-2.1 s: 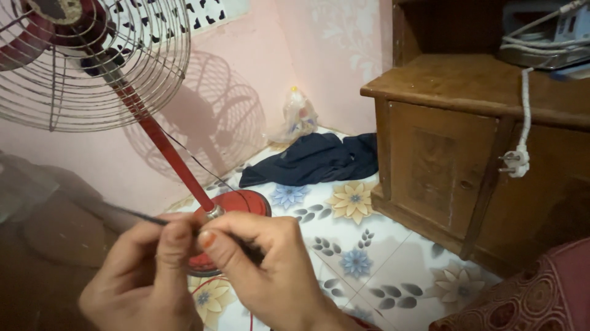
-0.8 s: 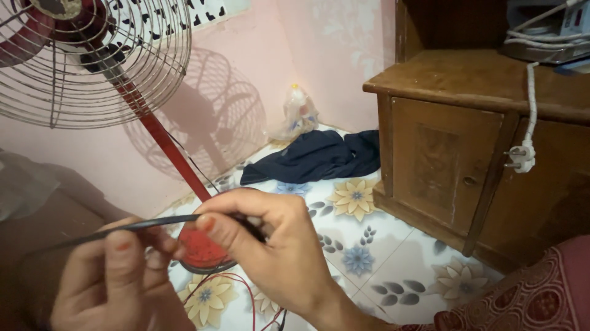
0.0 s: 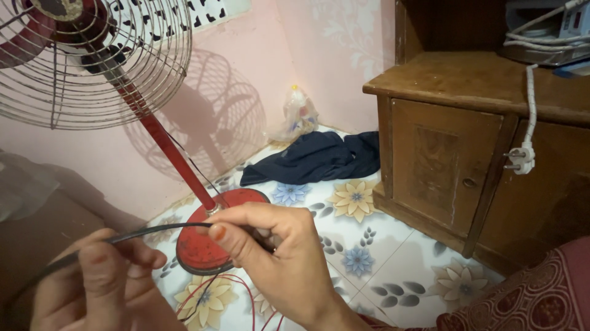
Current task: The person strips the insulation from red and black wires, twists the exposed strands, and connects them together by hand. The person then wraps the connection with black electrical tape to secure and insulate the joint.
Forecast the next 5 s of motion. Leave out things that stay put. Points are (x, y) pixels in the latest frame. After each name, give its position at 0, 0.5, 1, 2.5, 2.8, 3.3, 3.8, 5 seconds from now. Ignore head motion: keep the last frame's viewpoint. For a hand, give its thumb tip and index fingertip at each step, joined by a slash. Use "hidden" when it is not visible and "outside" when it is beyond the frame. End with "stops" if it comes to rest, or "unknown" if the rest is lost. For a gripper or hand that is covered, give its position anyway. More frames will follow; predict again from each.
thick black cable: (129, 235) (133, 244) (129, 238) (132, 228) (144, 211) (149, 226) (135, 229) (184, 237)
red wire with black taped joint: (235, 280) (241, 282) (238, 283) (247, 285) (256, 302) (250, 314) (244, 317) outside
left hand: (93, 249)/(114, 243) (165, 231)/(170, 228) (79, 252)/(97, 249) (100, 247)/(117, 224) (145, 219)/(158, 199) (130, 239)/(137, 227) (108, 262)/(116, 243) (172, 240)/(176, 222)
right hand: (215, 230)/(207, 225) (216, 233)/(208, 226) (212, 241)/(208, 236) (233, 219)/(225, 215) (228, 212)/(217, 204) (218, 227)/(211, 219) (216, 234)/(206, 226) (220, 246)/(210, 244)

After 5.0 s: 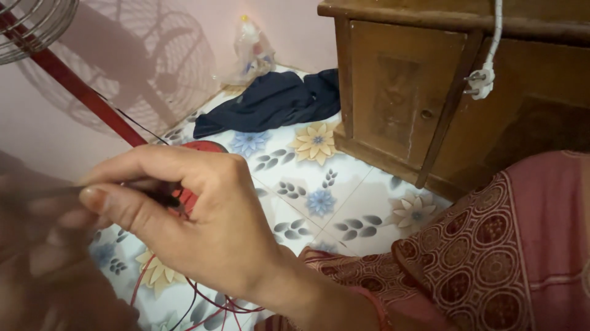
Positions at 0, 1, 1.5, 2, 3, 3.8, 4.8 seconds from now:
thick black cable: (55, 192) (69, 190) (31, 105) (7, 132) (10, 159) (18, 157) (105, 159)
red wire with black taped joint: (198, 292) (196, 281) (199, 243) (203, 258) (201, 237) (192, 232) (170, 227)
left hand: (44, 198)/(58, 176) (13, 225)/(31, 196) (107, 167)/(110, 140) (142, 171)/(138, 115) (116, 170)/(112, 106) (134, 163)/(117, 118) (121, 171)/(93, 143)
right hand: (99, 199)/(93, 199) (103, 217)/(103, 211) (166, 147)/(155, 156) (149, 165)/(149, 164) (156, 150)/(158, 144) (148, 165)/(153, 143) (153, 177)/(146, 153)

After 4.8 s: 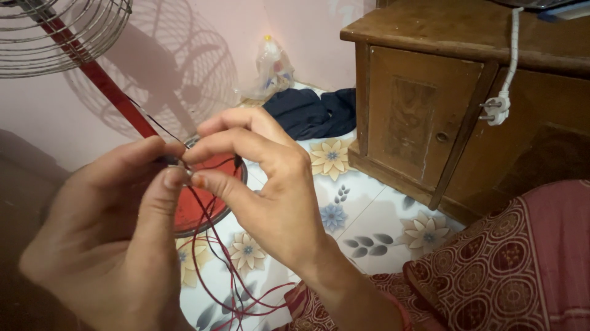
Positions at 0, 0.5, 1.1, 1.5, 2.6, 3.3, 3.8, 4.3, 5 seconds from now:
thick black cable: (161, 161) (145, 162) (137, 162) (133, 163) (130, 162) (128, 162) (127, 163) (113, 164) (113, 166)
red wire with black taped joint: (210, 225) (205, 229) (201, 228) (199, 227) (197, 228) (194, 229) (192, 232) (186, 234) (183, 234)
left hand: (173, 173)/(153, 147) (158, 174)/(130, 147) (149, 166)/(118, 145) (147, 167)/(116, 145) (145, 172)/(113, 152) (144, 168)/(111, 144) (142, 169)/(109, 146) (131, 167)/(92, 152) (127, 169)/(95, 155)
right hand: (197, 179)/(195, 157) (211, 173)/(198, 139) (219, 154)/(212, 137) (230, 143)/(216, 139) (238, 134)/(225, 139) (237, 138)/(226, 146) (229, 146)/(222, 122) (213, 165)/(212, 138) (207, 184)/(206, 165)

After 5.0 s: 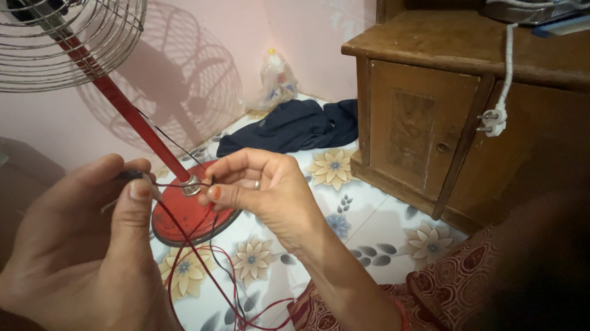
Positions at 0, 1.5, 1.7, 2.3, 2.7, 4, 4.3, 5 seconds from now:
thick black cable: (129, 176) (119, 182) (118, 218) hidden hidden (35, 279) (26, 283) (28, 289)
red wire with black taped joint: (192, 241) (202, 241) (215, 235) (213, 247) (216, 244) stops
left hand: (142, 179)/(113, 165) (116, 165)/(138, 165) (179, 186)/(137, 166) (183, 188)/(166, 183) (188, 189)/(173, 175) (202, 191)/(190, 172) (195, 186)/(186, 172) (195, 189)/(189, 172)
right hand: (215, 193)/(214, 175) (231, 175)/(228, 150) (225, 172)/(221, 150) (209, 177)/(200, 165) (220, 176)/(212, 169) (227, 162)/(218, 164) (216, 174)/(223, 145) (211, 179)/(214, 161)

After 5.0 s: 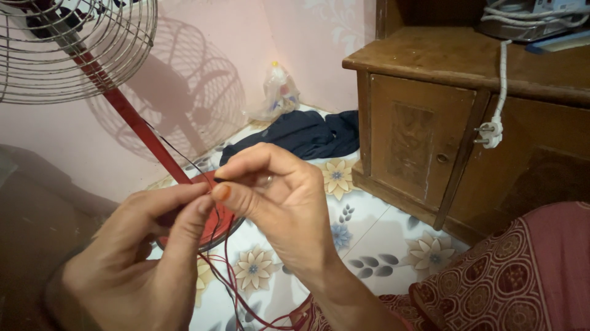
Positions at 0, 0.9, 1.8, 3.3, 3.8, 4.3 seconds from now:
thick black cable: (48, 294) (130, 233) hidden (190, 227) (210, 281) (221, 290)
red wire with black taped joint: (226, 250) (236, 253) (239, 255) (273, 243) stops
left hand: (204, 199)/(198, 183) (179, 194)/(161, 179) (138, 194)/(119, 199) (230, 252)/(195, 183) (201, 283)/(162, 229) (206, 286)/(171, 240)
right hand: (219, 190)/(222, 173) (222, 186)/(214, 180) (208, 202)/(198, 221) (240, 164)/(234, 167) (238, 172)/(232, 170) (233, 178)/(224, 171)

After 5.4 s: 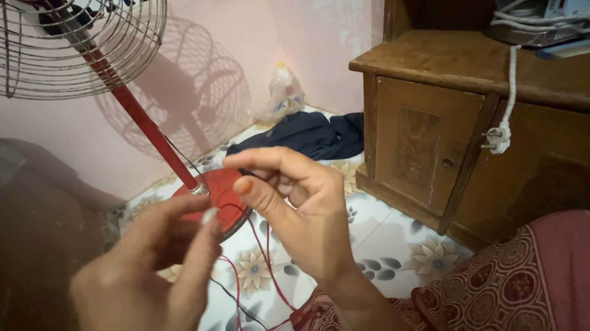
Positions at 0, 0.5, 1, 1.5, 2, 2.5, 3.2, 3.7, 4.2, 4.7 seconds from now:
thick black cable: (175, 253) (145, 258) (139, 253) (132, 258) (137, 257) (128, 257) (147, 257) (135, 257) (134, 260) (139, 257)
red wire with black taped joint: (265, 246) (261, 243) (255, 243) (239, 246) (253, 242) (245, 245) (260, 245) (254, 245) (246, 248) (256, 247)
left hand: (213, 227)/(201, 202) (188, 211)/(178, 194) (183, 213)/(171, 197) (174, 209)/(162, 202) (185, 214)/(179, 201) (173, 211)/(160, 201) (192, 220)/(181, 198) (179, 215)/(169, 202) (182, 214)/(171, 204) (183, 216)/(174, 204)
right hand: (237, 182)/(230, 160) (244, 178)/(231, 168) (277, 155)/(244, 129) (235, 188)/(225, 177) (244, 175)/(235, 169) (228, 197)/(224, 149) (244, 180)/(234, 167) (243, 179)/(230, 169) (229, 190)/(233, 158) (236, 186)/(239, 170)

